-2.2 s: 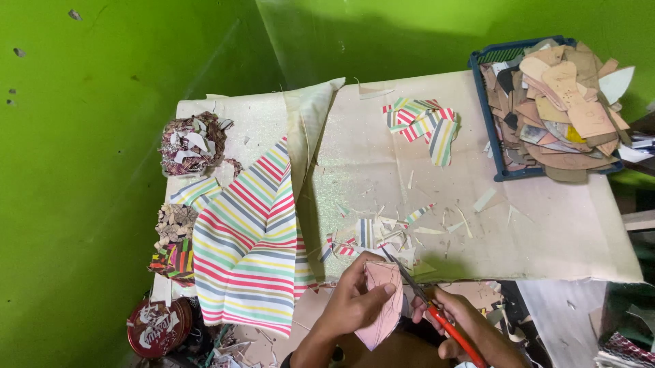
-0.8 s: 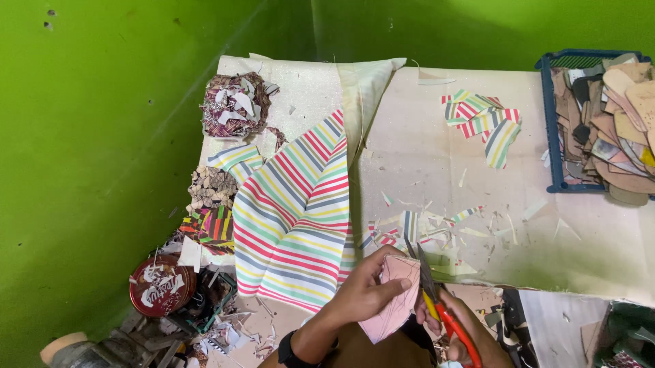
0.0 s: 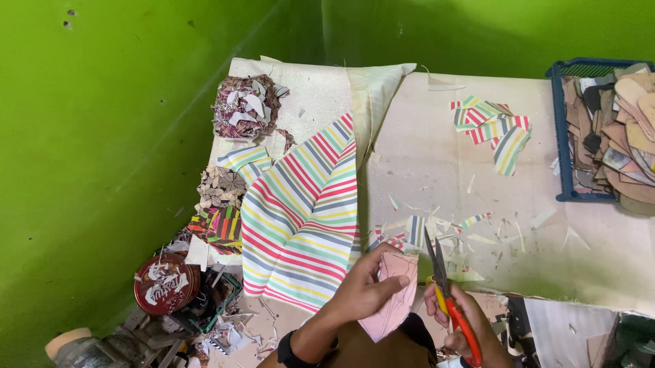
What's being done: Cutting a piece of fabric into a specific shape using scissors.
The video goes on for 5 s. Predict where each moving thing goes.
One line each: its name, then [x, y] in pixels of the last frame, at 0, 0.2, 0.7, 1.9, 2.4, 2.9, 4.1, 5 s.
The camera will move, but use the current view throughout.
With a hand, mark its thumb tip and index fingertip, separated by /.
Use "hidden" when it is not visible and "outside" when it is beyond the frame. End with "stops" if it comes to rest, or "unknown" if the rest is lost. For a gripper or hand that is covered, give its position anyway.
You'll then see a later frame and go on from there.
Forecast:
scissors with red and yellow handles: [443, 287] [443, 279] [442, 262] [539, 261] [601, 263] [568, 260] [470, 254] [448, 278]
pink pattern template with striped fabric piece: [392, 294] [393, 289] [387, 264] [524, 319] [553, 297] [526, 280] [411, 267] [399, 285]
left hand: [407, 281]/[406, 263] [409, 275]/[406, 256] [393, 240]/[387, 227] [560, 310]/[541, 301] [541, 303]/[533, 291] [517, 278]/[501, 251] [397, 243]/[397, 232] [395, 257]/[376, 208]
right hand: [451, 340]/[427, 293] [426, 304]/[430, 287] [438, 283]/[447, 269] [538, 292]/[536, 271] [574, 290]/[585, 272] [550, 287]/[553, 270] [446, 287]/[453, 263] [430, 301]/[437, 286]

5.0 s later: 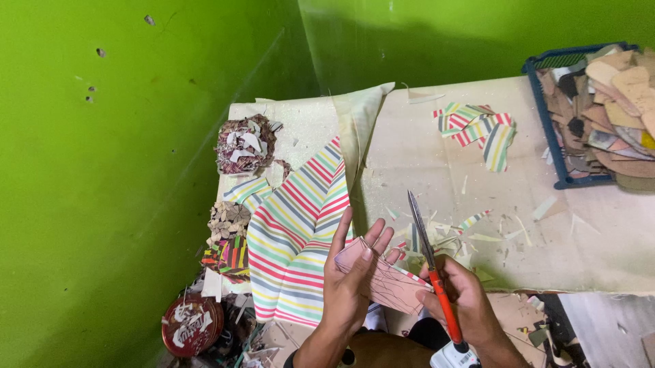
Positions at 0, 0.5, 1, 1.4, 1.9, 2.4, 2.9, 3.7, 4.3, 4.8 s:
scissors with red and yellow handles: [433, 270] [461, 263] [510, 261] [587, 286] [591, 329] [613, 318] [596, 305] [577, 299] stops
pink pattern template with striped fabric piece: [384, 279] [409, 269] [446, 252] [516, 263] [570, 251] [581, 258] [578, 259] [553, 255] [553, 260] [553, 265]
left hand: [369, 250]/[352, 212] [393, 262]/[394, 235] [459, 275]/[455, 251] [541, 288]/[523, 253] [599, 278]/[570, 242] [610, 283]/[579, 251] [607, 281]/[573, 248] [580, 278]/[554, 255] [579, 283]/[552, 259] [581, 287]/[558, 261]
right hand: [419, 293]/[424, 279] [440, 289]/[449, 274] [475, 280]/[488, 269] [553, 304]/[565, 293] [603, 324]/[569, 323] [651, 353]/[579, 316] [613, 336]/[576, 317] [586, 307]/[576, 317] [602, 338]/[577, 322] [588, 323]/[575, 322]

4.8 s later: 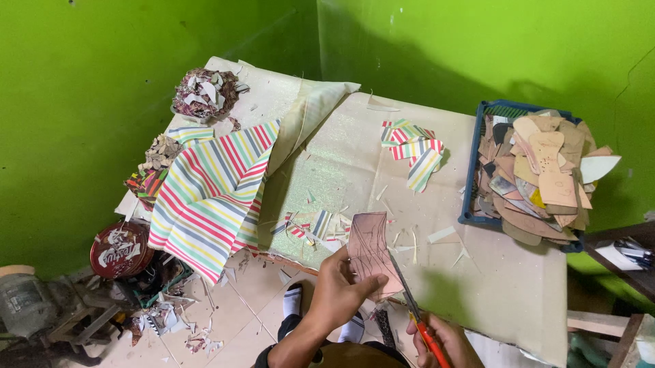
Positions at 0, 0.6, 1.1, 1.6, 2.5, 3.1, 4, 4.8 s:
scissors with red and yellow handles: [417, 314] [409, 315] [408, 317] [402, 315] [400, 306] [409, 286] [363, 246] [346, 228]
pink pattern template with striped fabric piece: [372, 256] [367, 264] [369, 267] [367, 268] [370, 267] [357, 264] [274, 244] [300, 292]
left hand: [383, 278]/[379, 254] [379, 285]/[374, 258] [382, 289]/[376, 260] [379, 291]/[376, 263] [381, 291]/[377, 262] [369, 287]/[359, 248] [272, 261]/[268, 227] [270, 286]/[283, 278]
right hand: [416, 334]/[410, 332] [408, 338]/[404, 329] [416, 319]/[403, 328] [397, 344]/[396, 328] [405, 354]/[388, 312] [400, 309]/[407, 296] [365, 265]/[373, 247] [303, 284]/[303, 276]

